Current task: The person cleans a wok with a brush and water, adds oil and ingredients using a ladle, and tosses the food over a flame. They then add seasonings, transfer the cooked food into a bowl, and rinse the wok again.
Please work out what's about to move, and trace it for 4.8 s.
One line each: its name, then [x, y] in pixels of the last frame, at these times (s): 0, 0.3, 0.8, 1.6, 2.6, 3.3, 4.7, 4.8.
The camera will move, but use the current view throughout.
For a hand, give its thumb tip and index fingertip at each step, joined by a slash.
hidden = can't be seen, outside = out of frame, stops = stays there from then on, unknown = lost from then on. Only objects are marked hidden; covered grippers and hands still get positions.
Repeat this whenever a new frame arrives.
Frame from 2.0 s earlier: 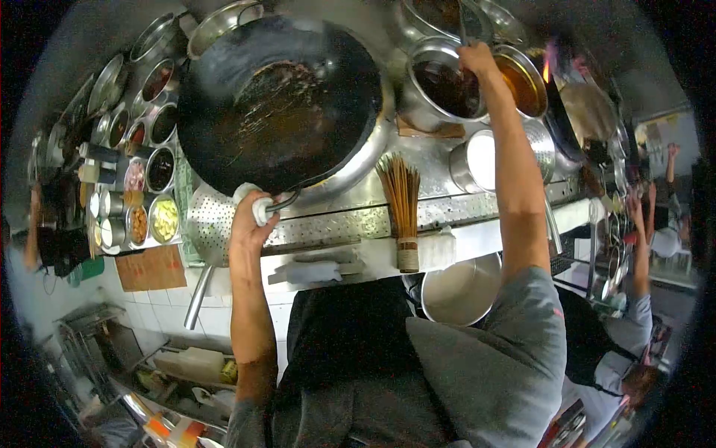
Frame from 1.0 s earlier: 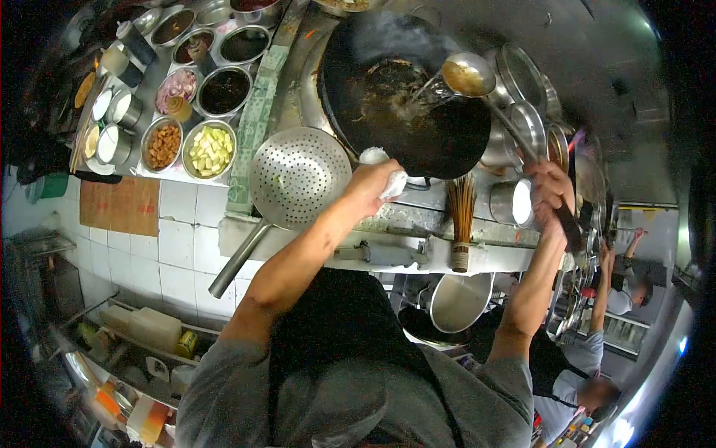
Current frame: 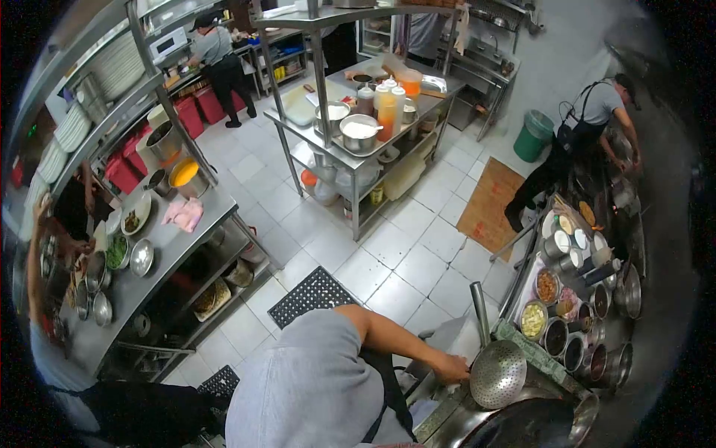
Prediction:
large black wok: [528, 430] [528, 430] [522, 438] outside stops
long-handled metal ladle: hidden hidden hidden outside [538, 415] [537, 417] [543, 411] [544, 409]
left hand: [448, 381]/[460, 378] [446, 382]/[455, 378] [467, 423]/[481, 424] outside [512, 417]/[512, 424] [509, 419]/[512, 428] [524, 407]/[524, 417] [525, 407]/[523, 416]
right hand: [522, 435]/[527, 432] [529, 438]/[532, 435] outside outside outside outside outside outside

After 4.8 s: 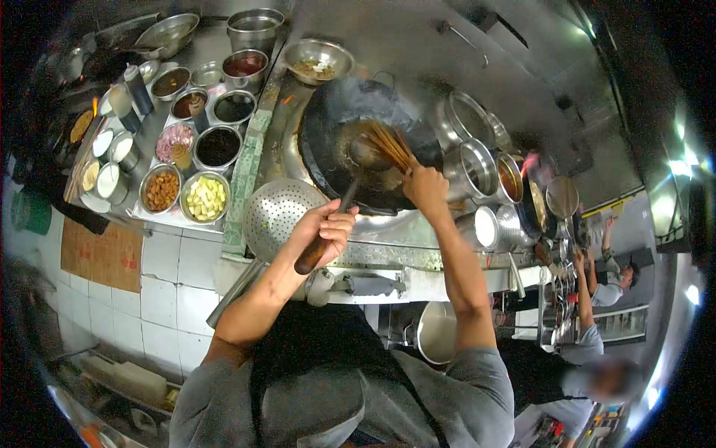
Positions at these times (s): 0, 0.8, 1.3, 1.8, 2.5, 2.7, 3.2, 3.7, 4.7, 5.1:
long-handled metal ladle: [351, 190] [349, 179] [353, 183] [419, 225] [448, 259] stops
bamboo wok brush: [394, 150] [410, 142] [432, 154] [510, 209] [506, 240] [504, 216] [349, 129] [349, 161] [384, 133] [399, 131]
white cloth rag: [320, 287] [320, 287] [320, 287] hidden hidden hidden hidden [318, 280] [302, 293] [240, 274]
left hand: [337, 201]/[356, 207] [305, 231]/[304, 214] [337, 238]/[331, 230] [378, 266]/[375, 258] [444, 302]/[434, 300] [435, 306]/[427, 303] [386, 274]/[382, 264] [333, 291]/[305, 269] [299, 283]/[310, 273] [211, 269]/[251, 240]
right hand: [406, 179]/[411, 161] [424, 182]/[428, 162] [438, 197]/[447, 182] [502, 234]/[491, 228] [497, 259]/[494, 257] [497, 238]/[493, 232] [370, 170]/[369, 154] [378, 179]/[377, 165] [398, 157]/[404, 156] [409, 157]/[411, 151]

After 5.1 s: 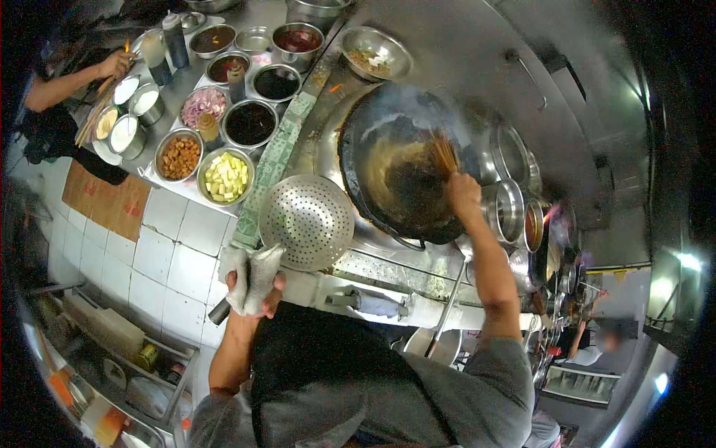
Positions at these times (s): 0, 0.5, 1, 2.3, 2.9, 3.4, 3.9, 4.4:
bamboo wok brush: [446, 157] [423, 171] [431, 174] [402, 150] [417, 195] [404, 159] [437, 155] [441, 126]
white cloth rag: [253, 278] [245, 253] [227, 262] [297, 285] [371, 317] [574, 334] [300, 281] [333, 260]
left hand: [224, 271]/[272, 248] [233, 258]/[270, 238] [225, 260]/[245, 237] [324, 284]/[312, 264] [416, 338]/[396, 286] [528, 368]/[559, 305] [335, 290]/[311, 256] [350, 248]/[348, 244]
right hand: [448, 187]/[452, 181] [439, 199]/[448, 194] [448, 201]/[449, 176] [415, 187]/[417, 173] [436, 215]/[435, 200] [420, 195]/[424, 186] [446, 185]/[454, 172] [421, 156]/[426, 150]

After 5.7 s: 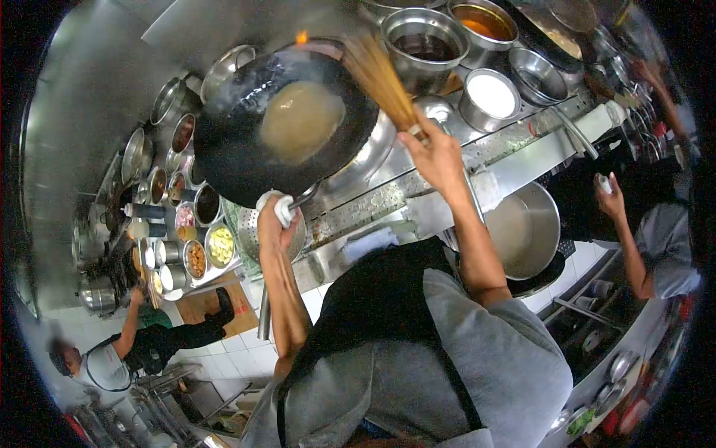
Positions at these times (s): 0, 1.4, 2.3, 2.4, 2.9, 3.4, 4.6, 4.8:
large black wok: [285, 125] [271, 125] [293, 116] [293, 114] [289, 114] stops
bamboo wok brush: [383, 85] [360, 90] [267, 9] [273, 25] [303, 40] [312, 41] [299, 56] [248, 135]
white cloth rag: [277, 208] [277, 214] [289, 190] [289, 190] [288, 188] [286, 188] [308, 253] [313, 258]
left hand: [280, 193]/[283, 194] [288, 212]/[285, 207] [291, 181]/[296, 182] [292, 180]/[296, 181] [293, 176]/[299, 178] [294, 175]/[297, 176] [328, 258]/[308, 247] [330, 263]/[312, 251]
right hand: [402, 137]/[416, 109] [382, 129]/[391, 105] [270, 46]/[287, 11] [281, 69]/[293, 37] [324, 71]/[330, 59] [341, 64]/[335, 48] [314, 86]/[316, 63] [286, 144]/[278, 124]

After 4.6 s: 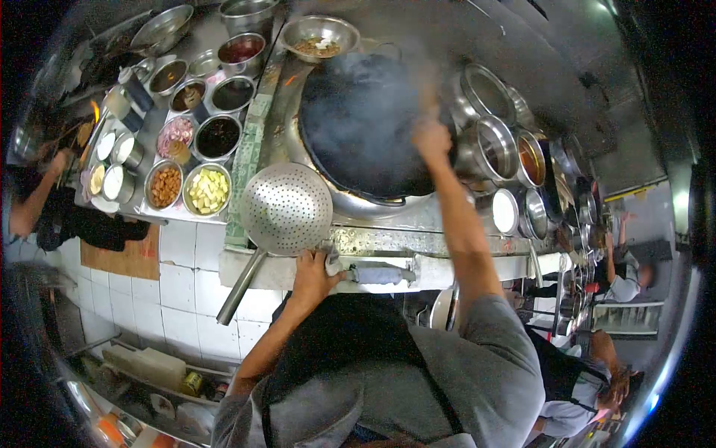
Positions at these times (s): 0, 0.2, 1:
bamboo wok brush: [426, 94] [337, 115] [442, 93]
left hand: [337, 271]/[323, 252] [333, 276]/[321, 256] [401, 215]/[391, 202]
right hand: [416, 125]/[432, 110] [368, 151]/[369, 128] [447, 132]/[450, 118]

